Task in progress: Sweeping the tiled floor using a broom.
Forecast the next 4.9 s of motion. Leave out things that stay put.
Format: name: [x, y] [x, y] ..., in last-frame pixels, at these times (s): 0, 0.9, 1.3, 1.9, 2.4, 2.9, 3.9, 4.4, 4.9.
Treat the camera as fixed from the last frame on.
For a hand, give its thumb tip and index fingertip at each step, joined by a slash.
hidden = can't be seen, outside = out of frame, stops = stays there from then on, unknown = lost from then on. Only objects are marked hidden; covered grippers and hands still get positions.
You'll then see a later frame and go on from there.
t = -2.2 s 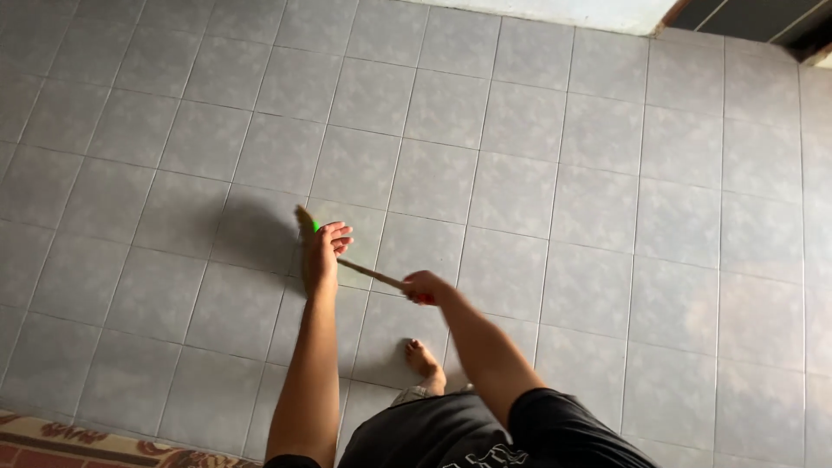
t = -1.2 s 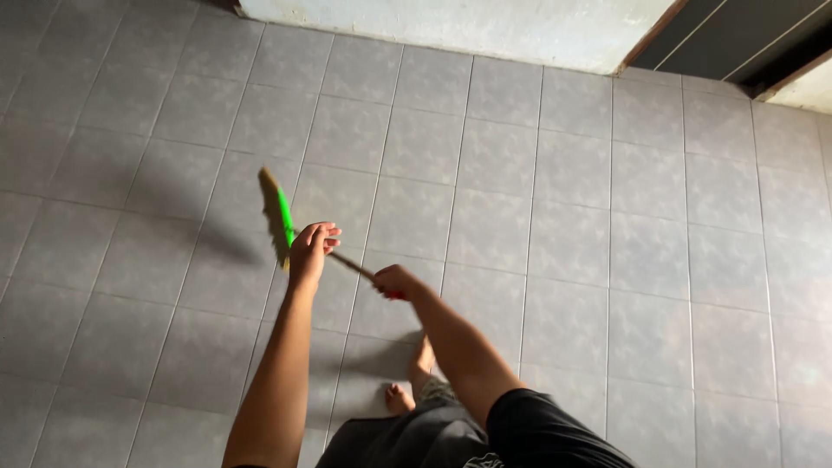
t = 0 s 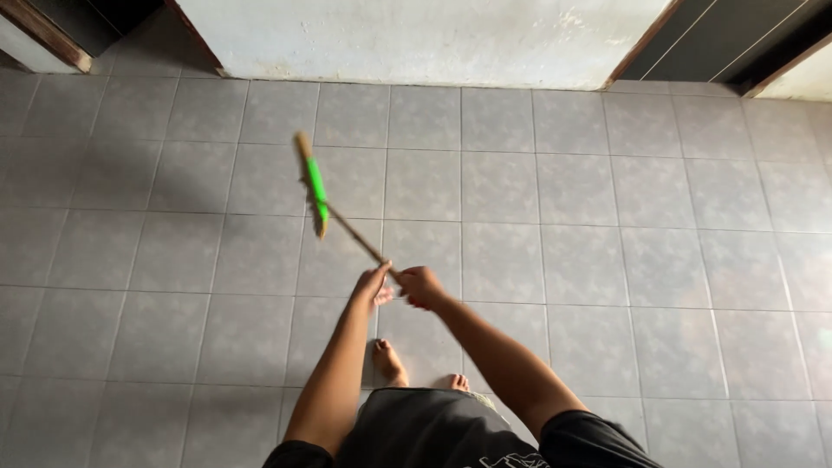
straw broom with green collar and wooden handle: [330, 211] [499, 256] [401, 189] [366, 233] [496, 204] [290, 221] [494, 233] [287, 201] [301, 197]
left hand: [387, 265]/[385, 274] [480, 294]/[477, 295] [404, 250]/[401, 259] [421, 262]/[424, 268] [461, 239]/[459, 241] [337, 236]/[340, 237] [459, 259]/[459, 262] [316, 234]/[319, 238] [336, 238]/[339, 239]
right hand: [398, 279]/[395, 286] [521, 184]/[515, 167] [489, 177]/[485, 161] [571, 215]/[545, 206] [561, 198]/[540, 187] [474, 136]/[474, 108] [513, 162]/[508, 145] [427, 169]/[426, 157] [455, 199]/[452, 188]

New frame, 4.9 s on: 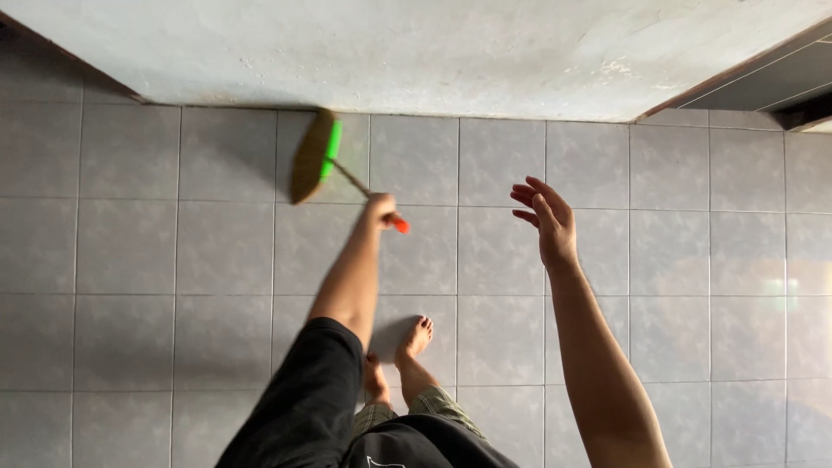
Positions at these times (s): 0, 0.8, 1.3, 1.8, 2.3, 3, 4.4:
straw broom with green collar and wooden handle: [335, 162] [433, 194] [250, 220] [403, 223] [564, 240] [480, 260] [474, 184]
left hand: [372, 209]/[375, 211] [407, 209]/[399, 215] [299, 218]/[297, 219] [429, 240]/[429, 243] [501, 271]/[502, 276] [499, 218]/[490, 234] [544, 92]/[535, 112]
right hand: [536, 194]/[528, 178] [532, 194]/[525, 177] [518, 167]/[508, 152] [592, 248]/[583, 230] [598, 309]/[595, 293] [487, 299]/[473, 309] [493, 224]/[492, 232]

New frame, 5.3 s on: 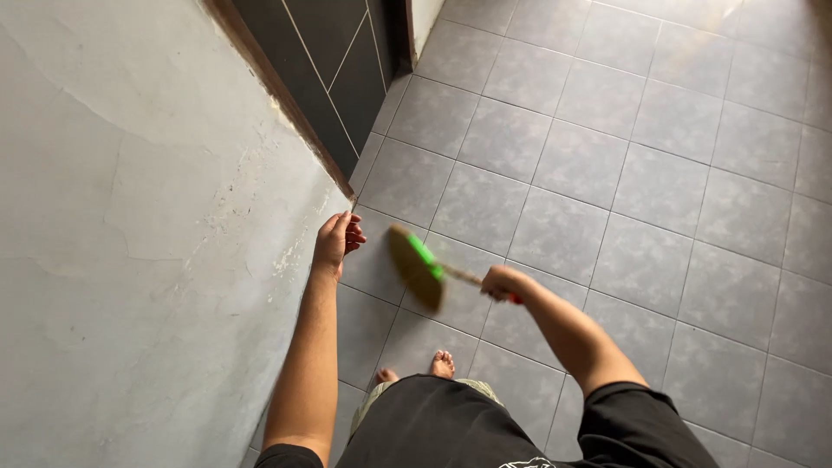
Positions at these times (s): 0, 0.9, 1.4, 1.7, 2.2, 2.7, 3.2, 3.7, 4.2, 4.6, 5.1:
straw broom with green collar and wooden handle: [441, 266] [445, 185] [450, 124] [436, 164] [483, 98] [523, 123] [471, 131] [514, 102] [517, 70] [505, 30] outside
left hand: [346, 214]/[357, 223] [385, 143]/[393, 153] [397, 108]/[407, 119] [402, 98]/[411, 111] [423, 70]/[430, 83] [440, 60]/[443, 74] [476, 19]/[481, 32] [485, 14]/[489, 27] outside/[480, 5] outside outside
right hand: [480, 293]/[488, 296] [451, 217]/[456, 221] [486, 180]/[491, 186] [494, 179]/[494, 183] [520, 158]/[517, 158] [527, 165]/[529, 170] [544, 157]/[539, 157] [511, 187]/[511, 186] [512, 120]/[516, 121] [565, 61]/[561, 64] [612, 74]/[616, 76]

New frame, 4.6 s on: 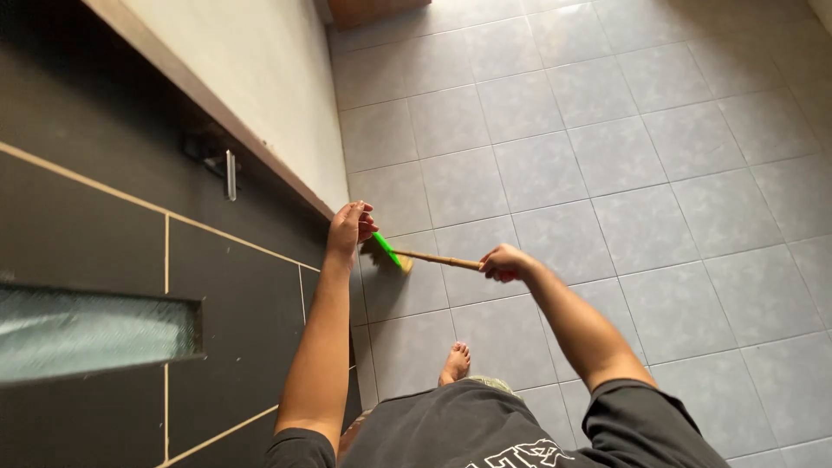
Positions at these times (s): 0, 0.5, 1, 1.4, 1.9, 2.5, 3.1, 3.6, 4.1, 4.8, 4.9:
straw broom with green collar and wooden handle: [404, 254] [512, 143] [678, 344] outside [559, 225] [760, 419] [575, 291] [692, 186] [676, 423] [580, 119] [615, 137]
left hand: [361, 204]/[370, 212] [438, 137]/[443, 148] [577, 154]/[577, 166] [607, 203]/[603, 215] [584, 206]/[582, 215] [648, 218]/[644, 230] [642, 186]/[636, 199] [656, 181]/[650, 193] [621, 164]/[615, 176] [594, 135]/[589, 148] [605, 138]/[600, 151]
right hand: [482, 269]/[478, 267] [533, 242]/[538, 235] [609, 401]/[607, 399] [564, 452]/[560, 457] [545, 255]/[544, 260] [647, 465]/outside [511, 295]/[509, 298] [634, 313]/[634, 310] [601, 400]/[594, 401] [561, 216]/[561, 218] [581, 243]/[581, 244]

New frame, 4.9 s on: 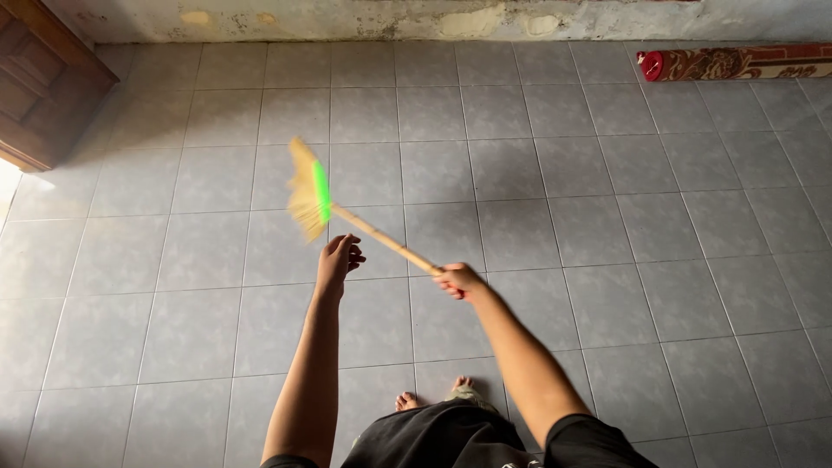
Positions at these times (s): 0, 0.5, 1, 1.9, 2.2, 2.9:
straw broom with green collar and wooden handle: [342, 212] [574, 221] [386, 235] [573, 192] [393, 219] [470, 133]
left hand: [350, 235]/[359, 241] [383, 212]/[391, 219] [384, 194]/[391, 202] [353, 169]/[361, 175] [303, 170]/[312, 177] [344, 140]/[353, 147]
right hand: [435, 280]/[435, 278] [575, 267]/[576, 276] [401, 288]/[404, 292] [549, 248]/[549, 251] [395, 297]/[401, 291] [497, 221]/[504, 220]

